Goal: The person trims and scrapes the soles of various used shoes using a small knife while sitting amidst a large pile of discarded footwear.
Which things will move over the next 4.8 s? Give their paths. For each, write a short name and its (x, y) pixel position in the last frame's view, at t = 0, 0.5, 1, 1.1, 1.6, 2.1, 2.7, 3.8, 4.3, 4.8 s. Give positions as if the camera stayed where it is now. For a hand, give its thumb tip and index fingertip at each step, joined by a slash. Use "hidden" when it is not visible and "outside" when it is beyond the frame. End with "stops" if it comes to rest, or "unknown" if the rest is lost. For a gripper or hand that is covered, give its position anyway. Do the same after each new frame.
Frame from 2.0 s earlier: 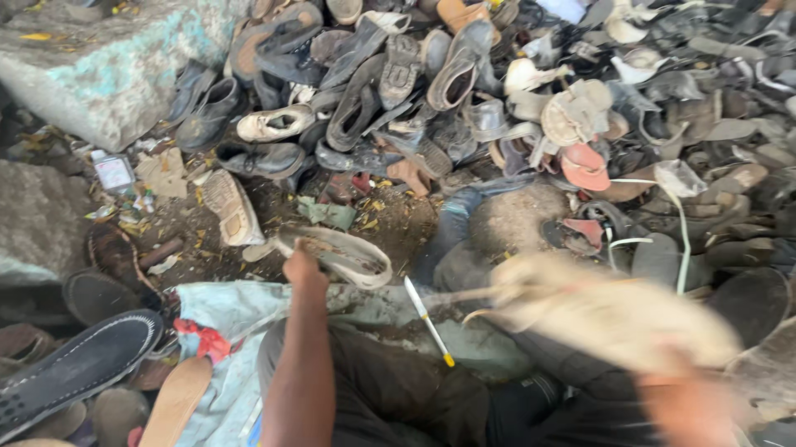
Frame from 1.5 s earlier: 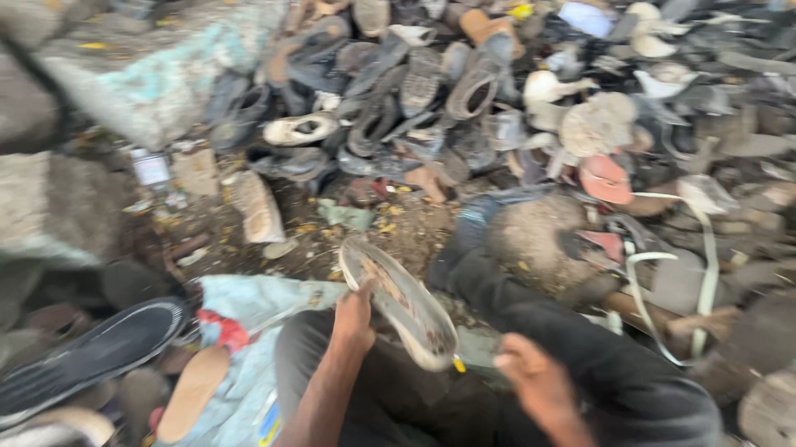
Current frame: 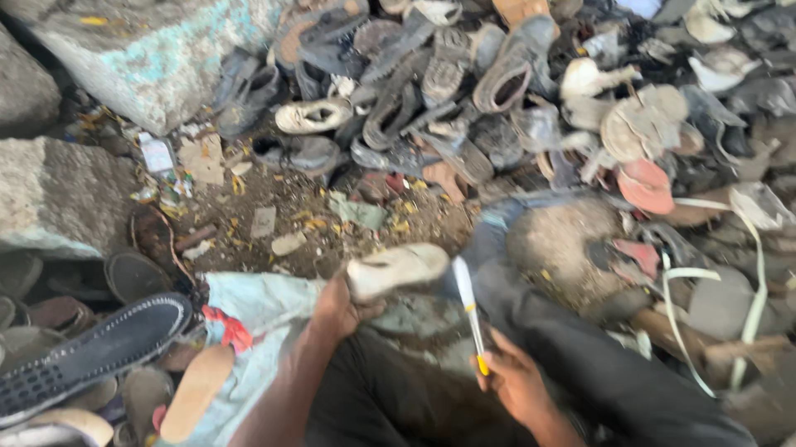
yellow-handled knife: (473, 318) (489, 356) (470, 374) (471, 377) (463, 347) (441, 303) (440, 305) (440, 311) (439, 321) (445, 337)
white canvas shoe: (393, 271) (402, 258) (417, 265) (419, 265) (431, 269) (429, 276) stops
left hand: (343, 262)/(365, 265) (389, 281)/(384, 266) (406, 272)/(399, 272) (411, 274)/(405, 272) (431, 286)/(428, 270) (428, 295)/(423, 295) (426, 301)/(424, 298) (414, 294)/(414, 289) (413, 292)/(414, 283) (421, 297)/(414, 289)
right hand: (489, 357)/(479, 332) (481, 362)/(474, 355) (490, 337)/(478, 342) (489, 342)/(478, 341) (481, 341)/(485, 335) (447, 308)/(454, 303) (454, 325)/(458, 316) (449, 337)/(450, 322) (448, 344)/(452, 324) (453, 356)/(458, 340)

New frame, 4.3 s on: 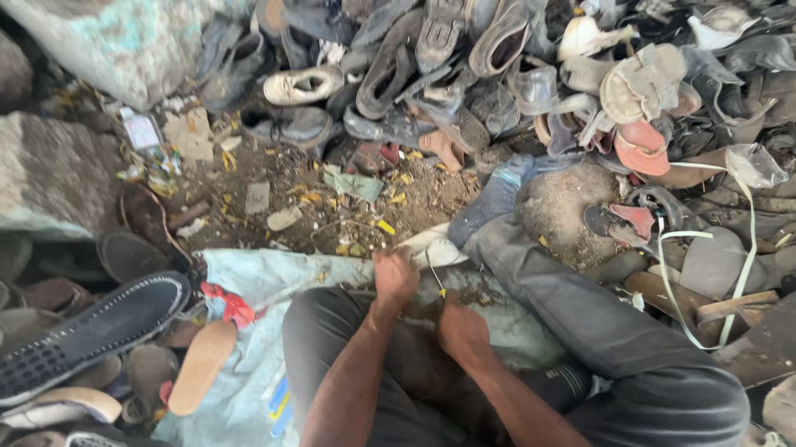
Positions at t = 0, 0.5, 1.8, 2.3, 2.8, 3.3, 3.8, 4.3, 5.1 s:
yellow-handled knife: (440, 288) (444, 299) (442, 300) (433, 295) (417, 309) (408, 324) (448, 315) (490, 313) (476, 312)
white canvas shoe: (420, 250) (422, 248) (422, 248) (424, 249) (422, 250) (423, 253) (421, 246) (428, 236) (430, 237)
left hand: (411, 264)/(411, 255) (419, 269)/(411, 261) (419, 261)/(410, 255) (419, 263)/(411, 257) (417, 265)/(413, 260) (413, 259)/(413, 258) (397, 272)/(401, 264) (467, 262)/(461, 262) (460, 256)/(458, 258)
right hand: (447, 313)/(450, 294) (452, 324)/(456, 309) (441, 305)/(441, 311) (428, 303)/(427, 310) (413, 309)/(413, 319) (401, 327)/(402, 337) (443, 325)/(442, 336) (483, 320)/(484, 325) (473, 321)/(475, 332)

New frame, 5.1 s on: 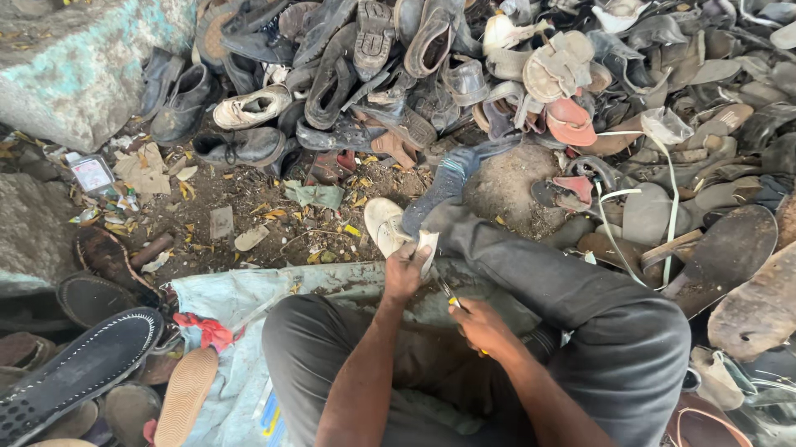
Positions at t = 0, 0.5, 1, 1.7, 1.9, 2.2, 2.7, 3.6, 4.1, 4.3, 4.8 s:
yellow-handled knife: (453, 299) (441, 289) (438, 306) (418, 299) (426, 305) (425, 305) (431, 276) (403, 305) (400, 311) (408, 310) (419, 283)
white canvas shoe: (398, 236) (397, 236) (397, 236) (394, 238) (404, 239) (400, 238) (370, 261) (364, 260) (363, 256) (372, 253) (387, 252)
left hand: (429, 249)/(428, 252) (422, 248)/(424, 251) (412, 241)/(417, 241) (398, 234)/(404, 229) (419, 266)/(424, 251) (404, 264)/(406, 262) (416, 256)/(413, 250) (395, 242)/(395, 240) (394, 240)/(392, 233) (389, 262)/(385, 248) (408, 249)/(399, 245)
right hand: (451, 308)/(455, 319) (437, 294)/(443, 299) (436, 313)/(438, 311) (416, 301)/(413, 303) (425, 312)/(425, 323) (423, 311)/(423, 322) (427, 282)/(430, 288) (400, 310)/(401, 316) (397, 316)/(401, 322) (403, 313)/(406, 325) (415, 289)/(420, 300)

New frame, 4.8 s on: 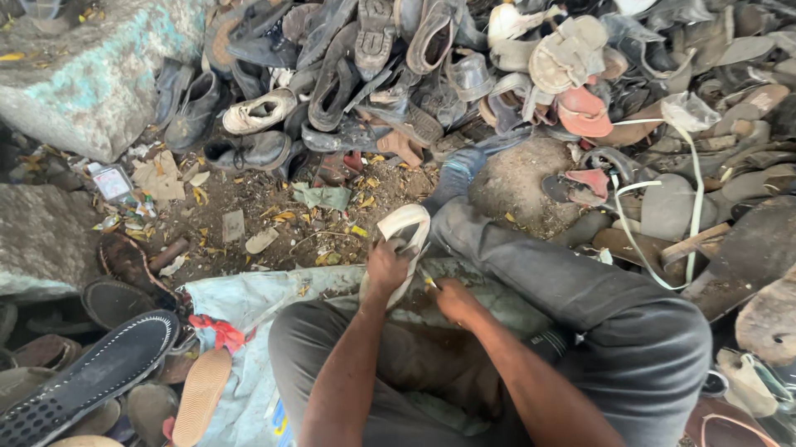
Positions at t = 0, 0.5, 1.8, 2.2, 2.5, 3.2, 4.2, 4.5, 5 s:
yellow-handled knife: (430, 282) (429, 292) (436, 285) (433, 309) (455, 340) (454, 319) (449, 272) (435, 260) hidden
white canvas shoe: (397, 251) (392, 254) (406, 241) (408, 244) (418, 251) (414, 252) (396, 280) stops
left hand: (418, 248)/(409, 243) (411, 247)/(403, 239) (429, 254)/(397, 226) (431, 250)/(395, 228) (438, 246)/(408, 239) (425, 241)/(415, 243) (418, 255)/(405, 260) (416, 262)/(407, 260) (415, 268)/(407, 258)
right hand: (426, 288)/(432, 298) (428, 303)/(431, 306) (433, 294)/(439, 306) (429, 319)/(437, 332) (451, 355)/(456, 362) (449, 328)/(454, 330) (454, 283)/(449, 260) (447, 274)/(432, 258) (453, 292)/(448, 285)

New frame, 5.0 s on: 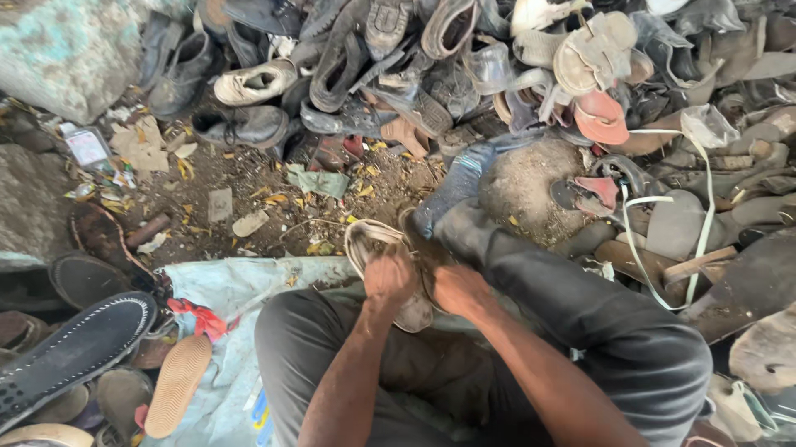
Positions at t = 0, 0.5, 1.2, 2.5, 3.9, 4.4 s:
yellow-handled knife: hidden hidden (472, 352) (435, 302) (461, 277) (437, 296)
white canvas shoe: (387, 274) (376, 274) (362, 294) (300, 217) hidden hidden
brown inner sole with white rim: (428, 257) (428, 257) (428, 257) (428, 257) (288, 279) hidden
left hand: (409, 261)/(402, 250) (398, 260)/(390, 252) (383, 293)/(378, 276) (335, 217)/(319, 193) (267, 328)/(280, 298) (349, 206)/(341, 194)
right hand: (445, 288)/(440, 280) (440, 298)/(432, 287) (487, 355)/(478, 345) (446, 319)/(439, 295) (462, 301)/(467, 278) (444, 319)/(446, 293)

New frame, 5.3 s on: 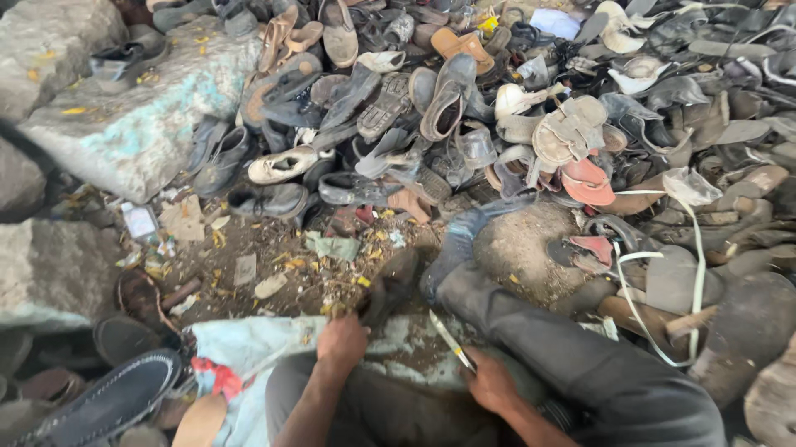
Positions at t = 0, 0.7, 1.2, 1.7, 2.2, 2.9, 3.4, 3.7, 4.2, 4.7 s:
yellow-handled knife: (455, 345) (460, 346) (466, 329) (435, 309) (436, 324) (442, 347) (433, 352) (423, 348) (411, 381) (427, 371)
dark worn slip-on shoe: (387, 288) (410, 298) (412, 297) (405, 303) (411, 306) (410, 307) (407, 305) (408, 302) (406, 307) (413, 313)
left hand: (367, 328)/(353, 322) (408, 320)/(407, 311) (423, 314)/(408, 313) (415, 325)/(422, 310) (413, 330)/(420, 320) (414, 311)/(408, 309) (417, 312)/(410, 307) (415, 309)/(410, 306) (410, 303)/(409, 294) (411, 333)/(402, 332)
right hand: (460, 369)/(461, 349) (467, 373)/(472, 357) (472, 353)/(475, 338) (445, 324)/(444, 312) (449, 346)/(446, 330) (448, 358)/(443, 360) (432, 361)/(428, 363) (421, 356)/(420, 361) (407, 388)/(408, 390) (429, 389)/(425, 391)

